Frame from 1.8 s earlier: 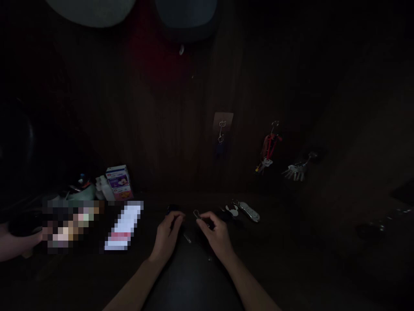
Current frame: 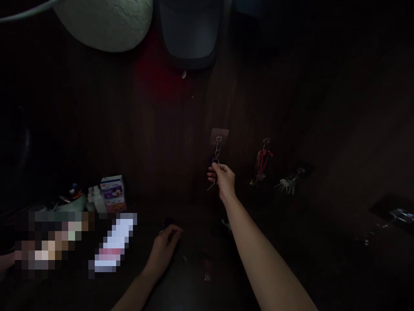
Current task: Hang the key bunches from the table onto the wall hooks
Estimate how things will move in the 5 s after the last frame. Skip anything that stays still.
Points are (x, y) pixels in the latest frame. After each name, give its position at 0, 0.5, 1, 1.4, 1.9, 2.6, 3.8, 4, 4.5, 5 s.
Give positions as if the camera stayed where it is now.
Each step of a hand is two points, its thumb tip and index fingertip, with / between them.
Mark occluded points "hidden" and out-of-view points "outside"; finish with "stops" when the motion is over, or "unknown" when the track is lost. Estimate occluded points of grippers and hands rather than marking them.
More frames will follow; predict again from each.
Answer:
key bunch with red tag: (206, 266) (206, 266) (206, 266) (206, 266) (206, 266) (199, 262) (197, 257) (194, 254) (192, 252) (201, 245)
left hand: (180, 232)/(182, 233) (179, 232)/(182, 234) (179, 233)/(182, 234) (177, 235)/(181, 235) (190, 255)/(194, 249) (188, 250)/(189, 247) (193, 255)/(195, 240) (189, 251)/(188, 238) (190, 252)/(190, 238) (188, 244)/(193, 247)
right hand: (213, 162)/(214, 165) (223, 185)/(215, 182) (215, 221)/(209, 220) (208, 235)/(204, 235) (205, 240)/(200, 241) (199, 252)/(195, 247) (202, 236)/(200, 242) (202, 239)/(199, 242) (196, 245)/(194, 249) (207, 233)/(205, 236)

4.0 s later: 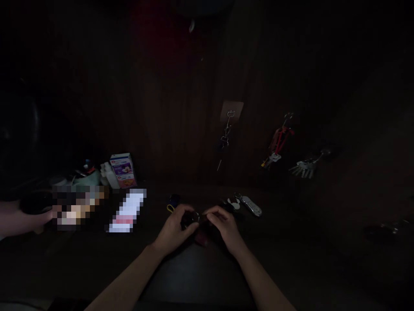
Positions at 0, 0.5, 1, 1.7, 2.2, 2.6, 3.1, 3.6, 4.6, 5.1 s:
key bunch with red tag: (199, 226) (197, 224) (206, 218) (225, 193) (233, 168) (231, 153) (227, 142) (228, 143) (225, 151) (225, 151)
key bunch with yellow carabiner: (172, 210) (172, 210) (172, 210) (172, 210) (172, 210) (172, 210) (172, 210) (172, 210) (177, 217) (188, 226)
left hand: (194, 224)/(194, 213) (195, 224)/(196, 213) (194, 218)/(199, 221) (192, 214)/(195, 223) (193, 213)/(195, 223) (194, 212)/(195, 224) (193, 212)/(194, 223) (193, 212)/(194, 222) (166, 202)/(168, 194) (180, 207)/(181, 201)
right hand: (207, 214)/(205, 217) (201, 219)/(199, 222) (213, 209)/(210, 212) (234, 185)/(231, 178) (241, 155)/(235, 152) (231, 133)/(238, 131) (225, 130)/(231, 125) (225, 140)/(235, 134) (211, 209)/(208, 202) (209, 211)/(204, 211)

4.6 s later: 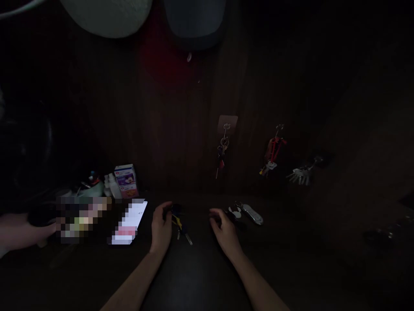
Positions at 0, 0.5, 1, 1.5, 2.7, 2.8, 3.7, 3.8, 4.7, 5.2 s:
key bunch with yellow carabiner: (179, 227) (190, 236) (191, 229) (194, 225) (204, 214) (205, 215) (201, 216) (200, 214) (229, 205) (276, 174)
left hand: (168, 212)/(170, 203) (182, 217)/(183, 211) (186, 224)/(190, 215) (187, 224)/(194, 216) (192, 216)/(198, 213) (193, 216)/(199, 214) (191, 218)/(192, 217) (190, 217)/(191, 215) (193, 221)/(196, 220) (195, 222)/(198, 224)
right hand: (212, 219)/(209, 212) (210, 220)/(205, 221) (194, 239)/(190, 224) (193, 234)/(190, 217) (206, 211)/(207, 209) (206, 211)/(208, 209) (212, 208)/(206, 208) (210, 215)/(207, 206) (235, 200)/(229, 199) (282, 169)/(283, 167)

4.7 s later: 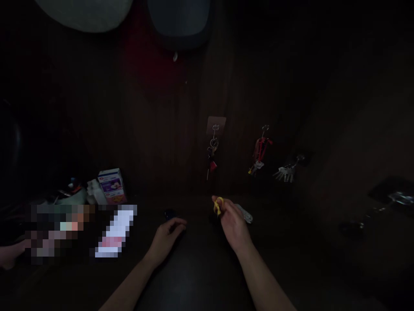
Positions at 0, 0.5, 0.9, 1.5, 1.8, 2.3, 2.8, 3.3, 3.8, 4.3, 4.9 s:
key bunch with yellow carabiner: (219, 206) (263, 174) (270, 153) (263, 153) stops
key bunch with blue fob: (169, 213) (169, 213) (169, 213) (169, 213) (169, 213) (169, 213) (169, 213) (170, 216) (180, 228) (187, 231) (187, 228)
left hand: (184, 225)/(187, 224) (186, 226)/(189, 227) (187, 226)/(189, 227) (187, 225)/(189, 225) (187, 225)/(188, 225) (186, 226)/(188, 225) (169, 215)/(170, 213) (160, 223)/(165, 207) (175, 228)/(181, 223) (181, 234)/(187, 230) (178, 227)/(182, 223)
right hand: (225, 202)/(219, 200) (268, 168)/(269, 167) (271, 141)/(273, 141) (261, 143)/(267, 141) (261, 152)/(268, 147) (254, 183)/(255, 179) (231, 212)/(229, 209) (226, 217)/(221, 216) (227, 218)/(221, 218) (231, 216)/(228, 214) (218, 227)/(214, 229)

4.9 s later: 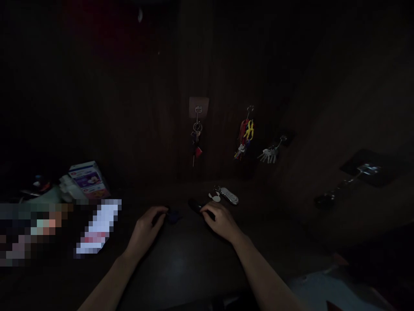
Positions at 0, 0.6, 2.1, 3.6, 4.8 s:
key bunch with blue fob: (173, 216) (176, 225) (181, 215) (199, 137) (196, 139)
right hand: (205, 212)/(200, 213) (209, 203)/(204, 201) (186, 206)/(186, 211) (199, 122)/(200, 124) (201, 184)/(200, 183)

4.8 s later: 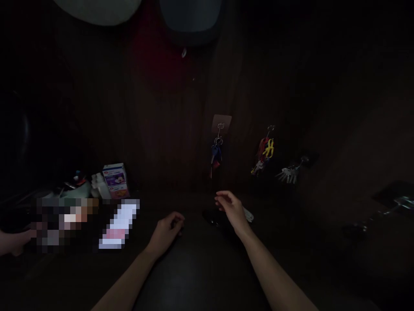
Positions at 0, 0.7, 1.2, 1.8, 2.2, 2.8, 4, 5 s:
black car key bunch: (214, 219) (216, 222) (200, 230) (200, 238) (199, 245) (221, 228) (360, 229) (358, 226)
left hand: (182, 221)/(184, 222) (183, 222)/(185, 222) (189, 231)/(194, 226) (193, 238)/(195, 239) (191, 231)/(192, 233) (189, 228)/(193, 224) (195, 234)/(198, 235) (194, 233)/(198, 236)
right hand: (218, 196)/(217, 195) (219, 228)/(220, 226) (206, 232)/(202, 233) (202, 240)/(197, 234) (200, 236)/(194, 236) (221, 220)/(217, 218) (378, 233)/(351, 221) (257, 210)/(258, 208)

